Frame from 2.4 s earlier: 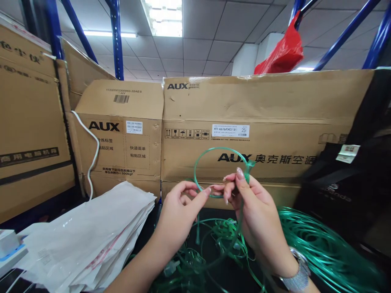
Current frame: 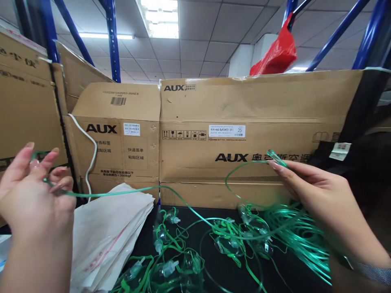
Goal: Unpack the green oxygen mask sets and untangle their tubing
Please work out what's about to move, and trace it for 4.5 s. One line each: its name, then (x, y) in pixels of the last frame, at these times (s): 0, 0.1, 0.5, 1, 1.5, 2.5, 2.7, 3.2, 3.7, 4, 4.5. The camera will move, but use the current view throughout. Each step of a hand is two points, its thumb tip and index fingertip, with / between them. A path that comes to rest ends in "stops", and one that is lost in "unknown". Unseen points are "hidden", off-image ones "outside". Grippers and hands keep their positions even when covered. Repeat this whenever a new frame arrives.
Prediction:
green oxygen tubing: (177, 195) (176, 199) (227, 213) (226, 217) (234, 215) (206, 199) (190, 193) (179, 185) (179, 194) (152, 191) (119, 175)
left hand: (64, 156)/(44, 142) (85, 154)/(81, 143) (211, 205)/(213, 214) (203, 202)/(200, 199) (243, 236)/(241, 250) (181, 175)/(179, 194) (160, 162)/(166, 179) (156, 160)/(164, 175) (141, 163)/(142, 184) (104, 160)/(106, 180) (76, 154)/(83, 159)
right hand: (273, 167)/(270, 162) (270, 169)/(264, 163) (243, 173)/(233, 167) (248, 165)/(245, 173) (254, 162)/(252, 167) (231, 174)/(217, 180) (220, 183)/(208, 189) (179, 240)/(171, 216) (212, 220)/(208, 224) (235, 217)/(230, 218) (230, 213)/(230, 216)

